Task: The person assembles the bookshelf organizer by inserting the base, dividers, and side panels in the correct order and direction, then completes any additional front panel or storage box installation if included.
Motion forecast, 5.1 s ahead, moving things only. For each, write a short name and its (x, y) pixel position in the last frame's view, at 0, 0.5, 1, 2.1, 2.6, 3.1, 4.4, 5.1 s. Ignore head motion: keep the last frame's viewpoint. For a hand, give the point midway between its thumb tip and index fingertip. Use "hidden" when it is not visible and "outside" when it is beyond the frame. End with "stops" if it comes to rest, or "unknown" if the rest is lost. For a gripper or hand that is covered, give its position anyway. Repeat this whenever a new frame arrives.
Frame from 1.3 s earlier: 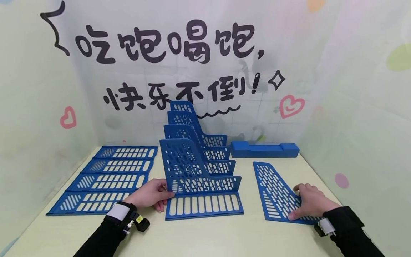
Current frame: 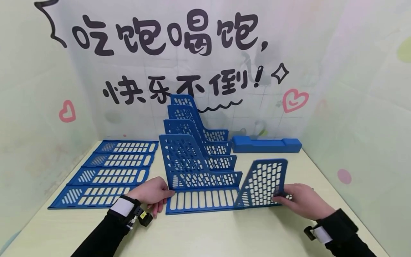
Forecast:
blue file rack with dividers: (198, 163) (197, 162) (196, 161) (197, 162) (195, 165) (194, 167) (261, 175) (279, 176)
blue L-shaped side panel: (266, 187) (220, 187) (191, 197) (192, 196) (187, 198) (183, 201) (269, 224) (297, 222)
blue four-section slotted panel: (110, 173) (110, 173) (110, 173) (110, 173) (110, 173) (110, 173) (113, 173) (145, 180)
left hand: (165, 199) (165, 200) (165, 198) (168, 172) unknown
right hand: (265, 199) (229, 201) (205, 207) (234, 181) (252, 183) (237, 183) (297, 161) (313, 150)

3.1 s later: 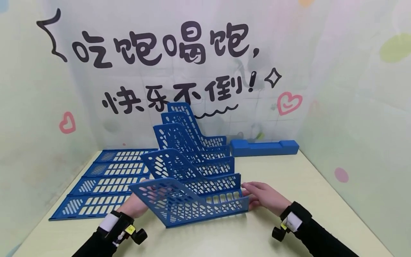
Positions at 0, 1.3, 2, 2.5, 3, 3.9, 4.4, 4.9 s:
blue file rack with dividers: (193, 171) (257, 175) (275, 175) (277, 176) (277, 176) (279, 174) stops
blue L-shaped side panel: (183, 206) (268, 223) (295, 221) (297, 222) (297, 222) (312, 211) (315, 212) (316, 213)
blue four-section slotted panel: (111, 182) (113, 181) (145, 186) (157, 193) (162, 199) (164, 201) (167, 204) hidden
right hand: (236, 185) (292, 161) (307, 149) (317, 125) (256, 61) (214, 142) (214, 147) (211, 148)

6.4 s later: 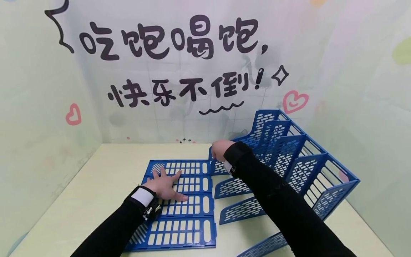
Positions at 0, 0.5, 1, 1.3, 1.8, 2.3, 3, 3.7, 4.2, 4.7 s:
blue file rack with dividers: (284, 173) (284, 172) (283, 173) (283, 173) (278, 173) (275, 173) stops
blue L-shaped side panel: (326, 206) (325, 207) (325, 206) (327, 206) (321, 214) (330, 201) (327, 200) (320, 204) (317, 208) (316, 207)
right hand: (212, 158) (211, 157) (210, 158) (208, 159) (201, 159) (206, 194) (207, 189) (198, 174) (197, 176) (225, 228)

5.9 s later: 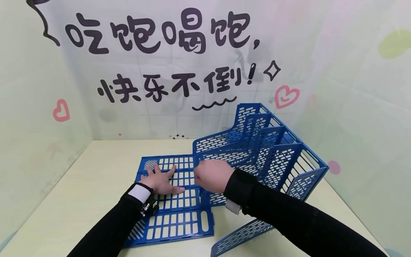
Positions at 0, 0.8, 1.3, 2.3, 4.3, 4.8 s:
blue L-shaped side panel: (297, 196) (296, 196) (297, 197) (293, 196) (288, 196) (289, 197)
right hand: (192, 184) (193, 171) (192, 170) (207, 226) (206, 212) (205, 190)

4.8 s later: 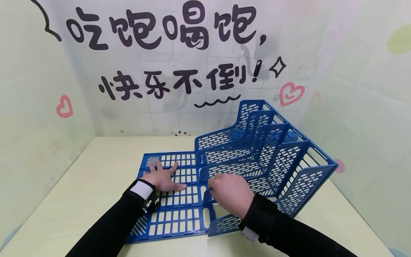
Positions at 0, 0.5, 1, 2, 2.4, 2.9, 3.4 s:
blue file rack with dividers: (266, 163) (265, 167) (266, 168) (268, 165) (283, 170) (285, 170) (270, 165)
blue L-shaped side panel: (292, 200) (290, 204) (291, 205) (291, 202) (315, 197) (318, 200) (307, 200)
blue four-section slotted panel: (171, 192) (172, 193) (172, 194) (176, 194) (188, 195) stops
left hand: (175, 173) (177, 174) (177, 174) (180, 173) (191, 175) (166, 183) (167, 182)
right hand: (205, 191) (201, 192) (207, 224) (195, 213) (211, 151) (233, 155) (215, 150)

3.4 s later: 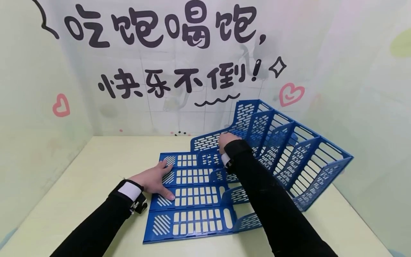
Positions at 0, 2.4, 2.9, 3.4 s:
blue file rack with dividers: (271, 162) hidden (262, 169) (256, 167)
blue L-shaped side panel: (307, 196) hidden (288, 198) (263, 208)
left hand: (169, 180) (169, 192) (161, 196) (159, 198)

